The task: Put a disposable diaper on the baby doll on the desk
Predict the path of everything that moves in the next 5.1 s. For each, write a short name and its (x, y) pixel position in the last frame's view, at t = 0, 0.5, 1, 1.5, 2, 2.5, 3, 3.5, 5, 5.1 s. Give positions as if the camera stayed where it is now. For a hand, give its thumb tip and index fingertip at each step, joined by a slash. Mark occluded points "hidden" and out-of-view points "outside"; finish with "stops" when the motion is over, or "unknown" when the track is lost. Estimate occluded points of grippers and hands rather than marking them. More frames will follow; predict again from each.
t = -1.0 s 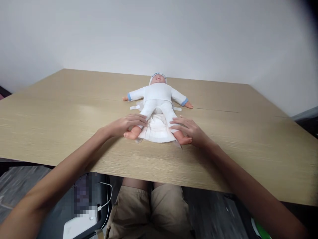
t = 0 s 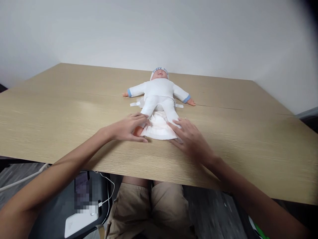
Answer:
white disposable diaper: (160, 125) (160, 114) (160, 98) (160, 99) (160, 100) (161, 107) (161, 107) (160, 106) stops
left hand: (146, 141)/(152, 127) (152, 109)/(147, 112) (155, 82)/(152, 88) (154, 83)/(151, 91) (151, 82)/(147, 91) (177, 93)/(173, 91) (174, 101)/(173, 90) (174, 99)/(172, 82) (154, 81)/(150, 92) (152, 79)/(150, 92)
right hand: (169, 139)/(166, 123) (175, 117)/(172, 120) (172, 85)/(171, 92) (169, 88)/(170, 93) (175, 95)/(179, 99) (178, 107)/(184, 108) (175, 90)/(179, 98) (174, 88)/(169, 91) (150, 91)/(156, 90) (152, 87)/(157, 90)

